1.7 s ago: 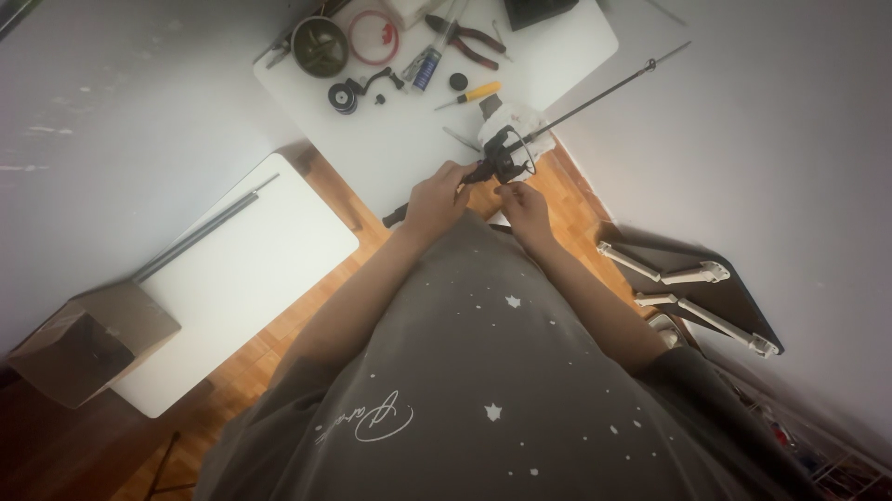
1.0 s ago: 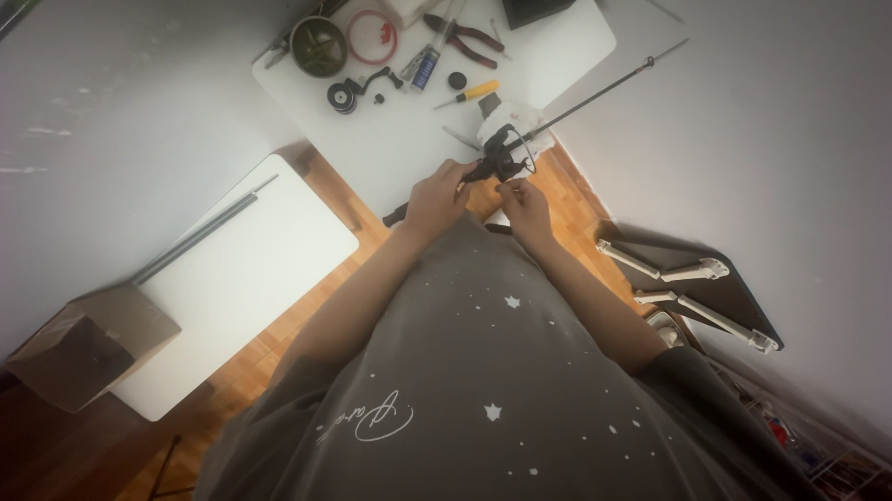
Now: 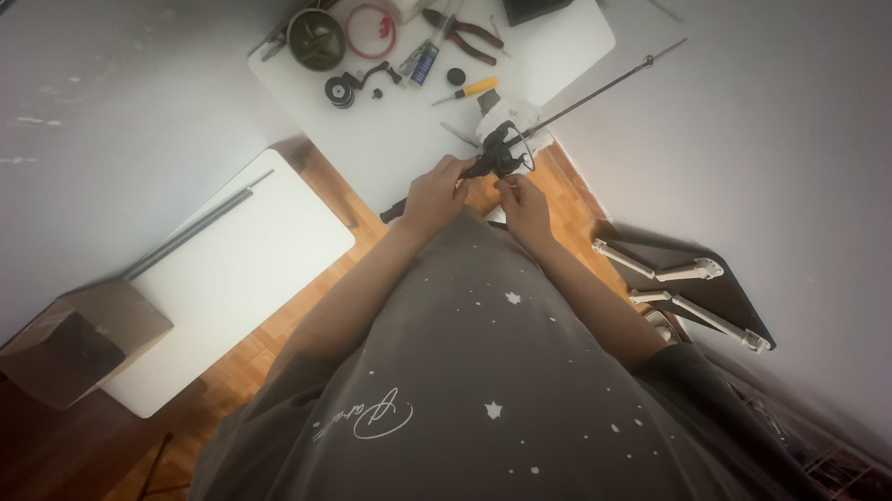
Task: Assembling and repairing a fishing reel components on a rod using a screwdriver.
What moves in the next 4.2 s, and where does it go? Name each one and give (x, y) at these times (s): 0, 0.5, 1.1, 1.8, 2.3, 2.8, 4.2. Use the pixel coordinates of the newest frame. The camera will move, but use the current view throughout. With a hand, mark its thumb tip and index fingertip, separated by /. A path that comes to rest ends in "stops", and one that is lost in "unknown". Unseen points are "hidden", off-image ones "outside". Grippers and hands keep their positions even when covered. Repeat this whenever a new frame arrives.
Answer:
small white cotton swab: (500, 180) (497, 183) (503, 181) (502, 181) (501, 181) (504, 187) (480, 191)
left hand: (468, 184)/(471, 160) (469, 182)/(474, 161) (468, 183)/(473, 161) (467, 183)/(471, 161) (468, 182)/(471, 159) (467, 185)/(471, 158) (477, 196)/(478, 181)
right hand: (500, 185)/(499, 185) (496, 189)/(492, 189) (502, 184)/(502, 184) (502, 187)/(497, 186) (499, 186)/(495, 186) (496, 186)/(494, 188) (490, 189)/(472, 196)

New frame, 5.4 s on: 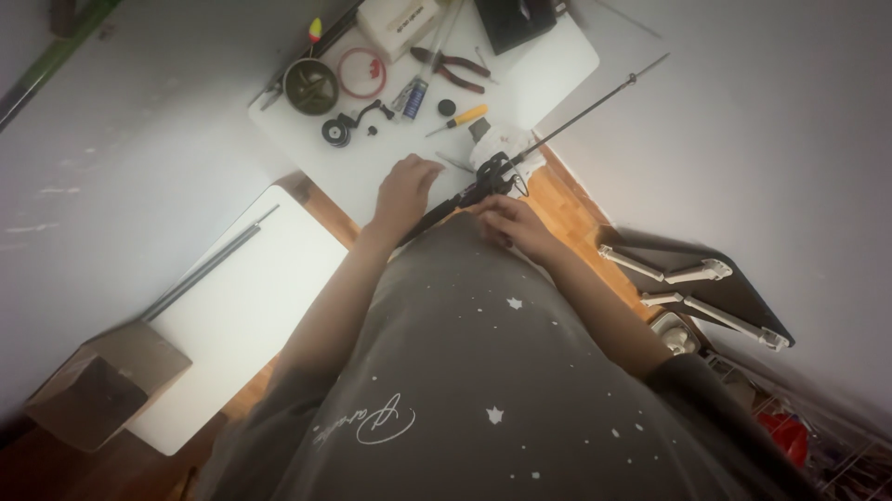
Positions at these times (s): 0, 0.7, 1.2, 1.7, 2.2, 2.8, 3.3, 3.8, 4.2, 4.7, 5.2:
small white cotton swab: (439, 166) (462, 188) (463, 194) (461, 195) (462, 195) (462, 196) (462, 196) (464, 196) hidden hidden hidden
left hand: (433, 173)/(440, 170) (449, 187)/(463, 188) (456, 187)/(465, 189) (458, 188)/(463, 190) (458, 189)/(463, 192) (450, 190)/(461, 193) (460, 189)/(466, 190) (459, 189)/(463, 188) (460, 190)/(464, 191) (459, 190)/(465, 189) (454, 187)/(464, 176)

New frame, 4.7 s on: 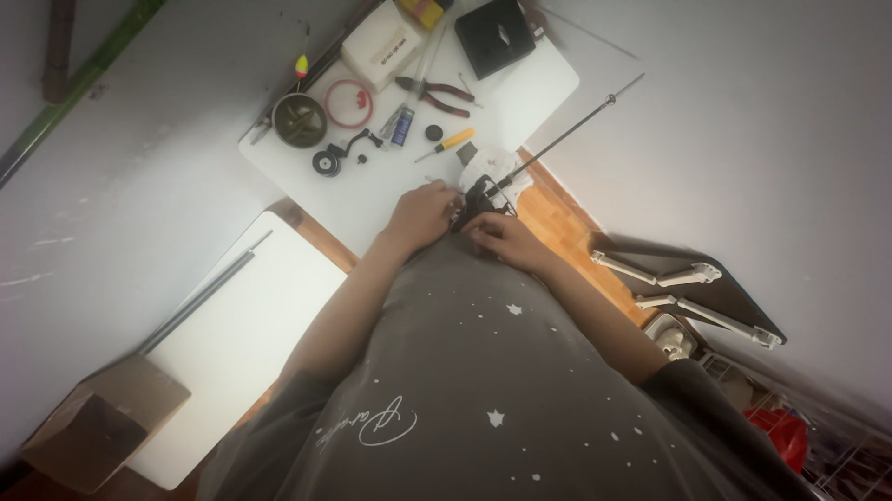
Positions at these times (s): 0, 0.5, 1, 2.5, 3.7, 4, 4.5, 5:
black spinning reel with fishing rod: (482, 199) (482, 198) (463, 210) (456, 203) stops
left hand: (452, 206)/(458, 205) (448, 203)/(456, 192) (441, 195)/(439, 187) stops
right hand: (475, 235)/(466, 232) (475, 237)/(465, 229) (481, 207)/(473, 196) (474, 196)/(474, 193) (471, 204)/(470, 200) (468, 209)/(475, 208) (488, 199)/(487, 193) (474, 202)/(473, 191)

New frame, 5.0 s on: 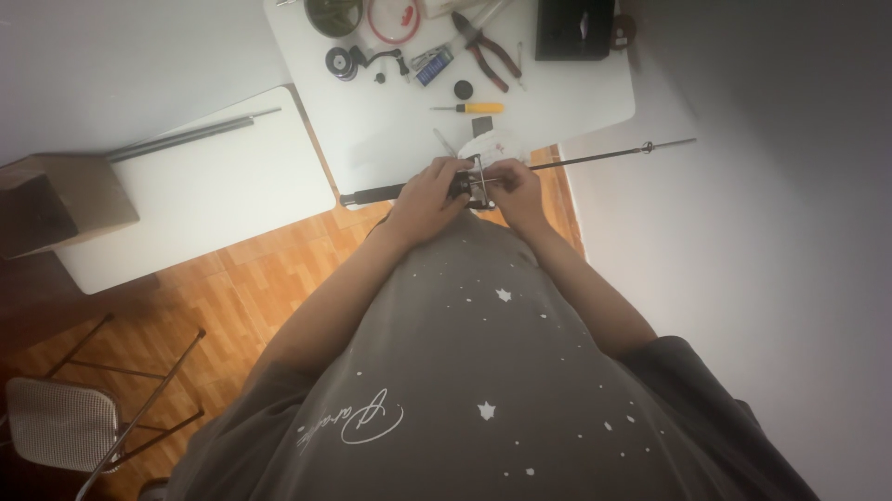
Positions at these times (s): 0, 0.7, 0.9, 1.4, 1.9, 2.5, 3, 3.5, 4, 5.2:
right hand: (486, 184)/(489, 172) (485, 189)/(493, 176) (485, 190)/(494, 176) (486, 194)/(488, 170) (489, 194)/(488, 175) (491, 197)/(505, 180) (488, 195)/(502, 189) (483, 197)/(498, 196) (487, 197)/(502, 197) (489, 193)/(508, 195)

